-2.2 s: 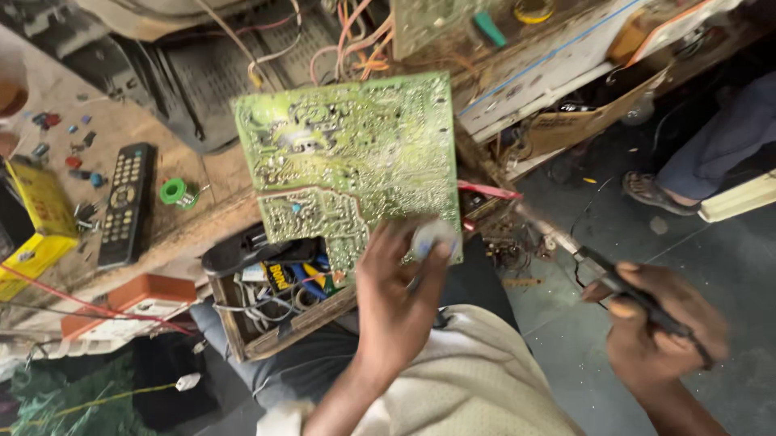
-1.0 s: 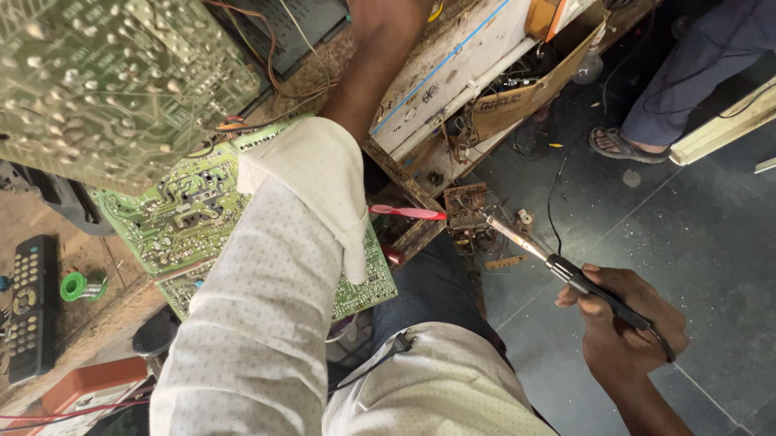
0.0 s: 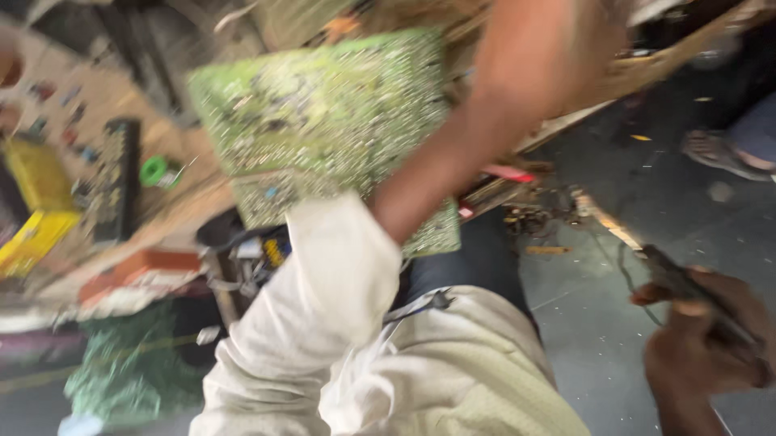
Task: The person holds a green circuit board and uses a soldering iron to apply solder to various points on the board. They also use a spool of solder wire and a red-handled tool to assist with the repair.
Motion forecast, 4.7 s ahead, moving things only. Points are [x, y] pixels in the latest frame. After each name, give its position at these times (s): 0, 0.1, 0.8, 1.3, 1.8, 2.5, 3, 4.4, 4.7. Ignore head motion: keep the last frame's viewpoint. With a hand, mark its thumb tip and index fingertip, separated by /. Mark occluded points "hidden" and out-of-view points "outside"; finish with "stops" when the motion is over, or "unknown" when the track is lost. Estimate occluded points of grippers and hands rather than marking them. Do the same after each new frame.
black-handled soldering iron: [661, 264] [662, 256] [501, 323] [481, 323] [482, 317] [481, 316] [478, 317] [490, 300] [482, 305]
small white spool with blue label: hidden [580, 101] [384, 273] [384, 270] stops
left hand: [627, 25]/[615, 24] [569, 107]/[559, 103] [387, 271]/[378, 268] [386, 267]/[377, 266] [384, 267]/[376, 265] [383, 265]/[372, 263] stops
right hand: [684, 299]/[688, 285] [679, 300]/[688, 281] [505, 333]/[515, 308] [479, 333]/[488, 309] [483, 324]/[491, 304] [484, 326]/[492, 308] [480, 330]/[487, 313] [497, 312]/[507, 292] [493, 325]/[502, 299]

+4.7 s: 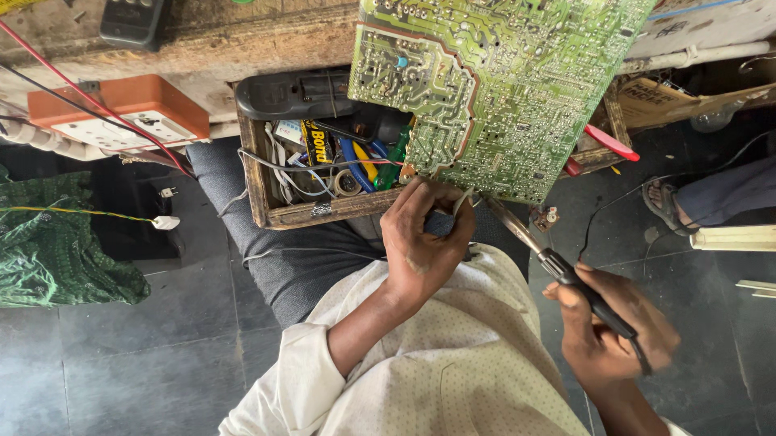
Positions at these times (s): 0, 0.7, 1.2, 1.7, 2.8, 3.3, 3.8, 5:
black-handled soldering iron: [561, 269] [578, 268] [588, 247] [577, 258] [568, 260] [507, 239] hidden [606, 281]
small white spool with blue label: [462, 205] [462, 208] [463, 206] [465, 205] [457, 209] [287, 275] [180, 277] [493, 224]
left hand: [464, 204]/[456, 196] [464, 206]/[457, 201] [464, 206]/[457, 198] [467, 206]/[459, 196] [462, 207]/[453, 197] [273, 294]/[265, 280] [177, 275]/[173, 287] [495, 224]/[487, 222]
right hand: [574, 290]/[584, 268] [561, 274]/[586, 248] [588, 258]/[603, 234] [583, 267]/[595, 247] [589, 276]/[600, 268] [514, 255]/[526, 244] unknown

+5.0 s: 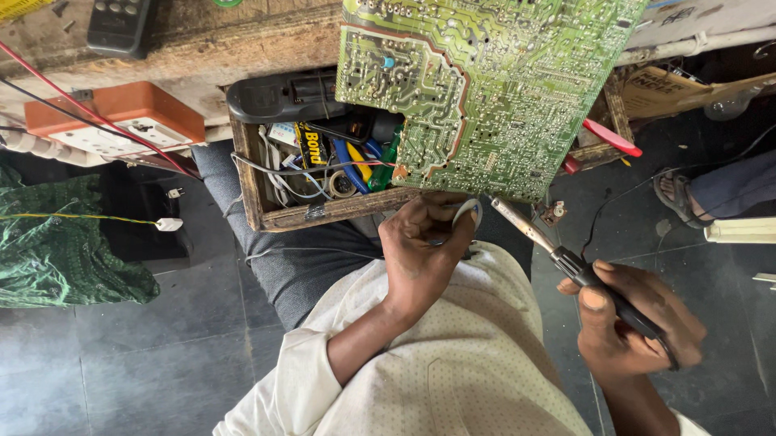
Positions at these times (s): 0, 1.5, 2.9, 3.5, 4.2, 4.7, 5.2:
black-handled soldering iron: [577, 270] [578, 250] [583, 237] [567, 278] [513, 285] [485, 289] [470, 291]
small white spool with blue label: [467, 216] [459, 218] [460, 218] [458, 223] [430, 220] [349, 196] [367, 198]
left hand: [470, 215]/[462, 213] [461, 218]/[457, 209] [463, 219]/[459, 211] [459, 225]/[453, 219] [434, 215]/[441, 200] [357, 189]/[360, 176] [394, 197]/[380, 159]
right hand: [594, 287]/[608, 264] [594, 263]/[601, 247] [617, 254]/[610, 240] [573, 306]/[592, 286] [509, 309]/[516, 300] [481, 319]/[477, 304] [461, 326]/[452, 303]

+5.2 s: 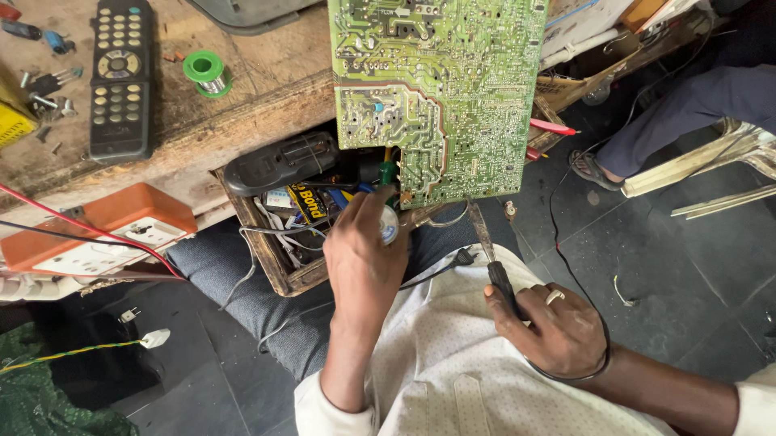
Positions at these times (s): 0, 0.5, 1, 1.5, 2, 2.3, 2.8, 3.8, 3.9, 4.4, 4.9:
black-handled soldering iron: [497, 274] [567, 224] [516, 266] [556, 254] [547, 253] [533, 253] [522, 259] [533, 253] stops
left hand: [406, 216]/[385, 187] [410, 215]/[395, 194] [417, 212]/[398, 192] [420, 226]/[410, 180] [415, 236]/[401, 189] [411, 225]/[395, 192] [411, 216]/[396, 195] [409, 226]/[394, 199] [410, 225]/[395, 200] [410, 231]/[398, 204] [436, 222]/[415, 178]
right hand: [501, 308]/[489, 289] [547, 268]/[539, 250] [529, 292]/[521, 274] [556, 275]/[561, 249] [553, 271]/[553, 245] [535, 278]/[546, 254] [525, 287]/[538, 262] [531, 282]/[546, 252] [530, 282]/[547, 253] stops

